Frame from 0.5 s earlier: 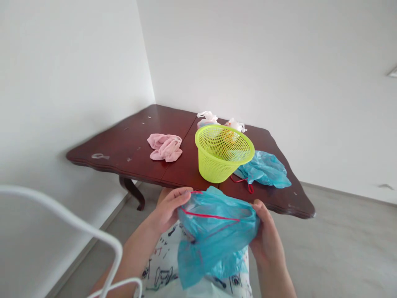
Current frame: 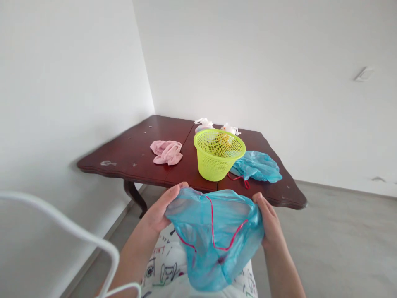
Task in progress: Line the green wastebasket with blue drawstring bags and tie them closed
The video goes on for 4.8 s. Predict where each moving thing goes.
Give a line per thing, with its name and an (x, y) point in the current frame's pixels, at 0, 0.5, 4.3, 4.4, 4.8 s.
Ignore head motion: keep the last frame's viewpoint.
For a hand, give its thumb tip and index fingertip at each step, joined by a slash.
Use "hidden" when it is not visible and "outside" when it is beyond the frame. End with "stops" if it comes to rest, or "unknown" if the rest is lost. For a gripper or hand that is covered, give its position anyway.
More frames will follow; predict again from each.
blue drawstring bag: (215, 234) (198, 246) hidden hidden (238, 157)
left hand: (180, 186)/(185, 192) (207, 209)/(201, 209) (240, 143)/(253, 150) (243, 142)/(257, 151) (237, 139)/(244, 141)
right hand: (257, 193)/(253, 204) (216, 221)/(212, 212) unknown

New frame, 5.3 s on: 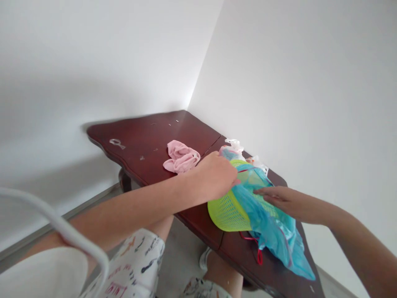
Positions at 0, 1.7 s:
blue drawstring bag: (264, 211) (253, 197)
green mesh wastebasket: (233, 203) (257, 212)
left hand: (240, 181)/(224, 181) (242, 170)/(235, 166)
right hand: (259, 196)/(252, 195) (280, 213)/(281, 194)

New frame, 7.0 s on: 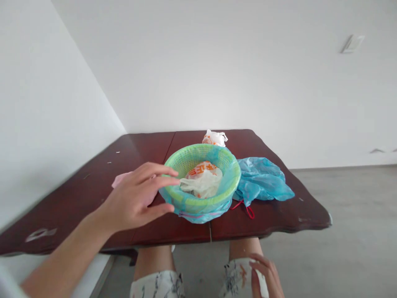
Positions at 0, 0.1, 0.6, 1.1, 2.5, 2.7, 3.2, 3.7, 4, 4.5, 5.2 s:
blue drawstring bag: (202, 186) (202, 186) (196, 182) (196, 188) (207, 178) (209, 191) (208, 212) (195, 200) (199, 183) (206, 201) (198, 278)
left hand: (172, 203)/(177, 182) (170, 215)/(169, 203) (166, 203)/(166, 206) (187, 190)/(178, 190) (170, 176)/(164, 166) (169, 184)/(165, 176) (174, 197)/(166, 195) (112, 149)/(113, 178) (110, 159)/(112, 116) (26, 217)/(143, 128) unknown
right hand: (254, 267)/(248, 263) (246, 251)/(244, 244) (229, 205)/(225, 207) (233, 193)/(242, 203) (268, 162)/(271, 157) (267, 191)/(266, 182) (262, 235)/(262, 222) (308, 164)/(312, 175) (302, 180)/(305, 150) (306, 172)/(302, 148) (297, 199)/(387, 111)

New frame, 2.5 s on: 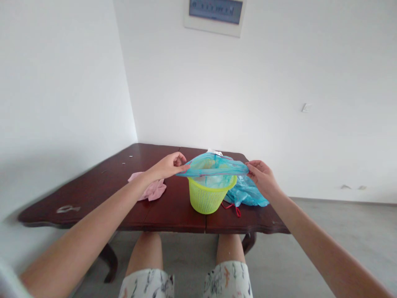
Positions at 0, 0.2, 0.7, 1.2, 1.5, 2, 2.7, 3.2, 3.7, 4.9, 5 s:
blue drawstring bag: (214, 170) (214, 177) (214, 185) (209, 175) (213, 166) (217, 170) (219, 176) (219, 193) (215, 186) (215, 190) (215, 193)
left hand: (192, 167)/(186, 164) (188, 174)/(184, 170) (190, 183)/(185, 182) (176, 145)/(169, 160) (180, 148)/(175, 131) (172, 156)/(192, 138) (196, 138)/(197, 123) (239, 168)/(229, 169) (218, 148)/(219, 166) (224, 158)/(225, 175) (226, 161)/(226, 177)
right hand: (247, 164)/(250, 165) (245, 178)/(246, 179) (241, 194)/(242, 198) (265, 166)/(268, 173) (260, 171)/(263, 159) (260, 166)/(260, 156) (247, 162)/(263, 140) (225, 162)/(214, 160) (228, 159)/(235, 172) (225, 176)/(224, 187) (227, 174)/(226, 185)

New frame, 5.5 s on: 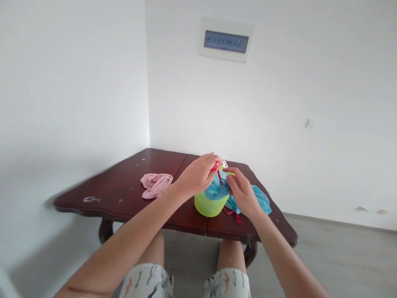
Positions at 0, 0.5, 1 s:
left hand: (223, 165)/(224, 170) (228, 186)/(235, 193) (211, 181)/(208, 181)

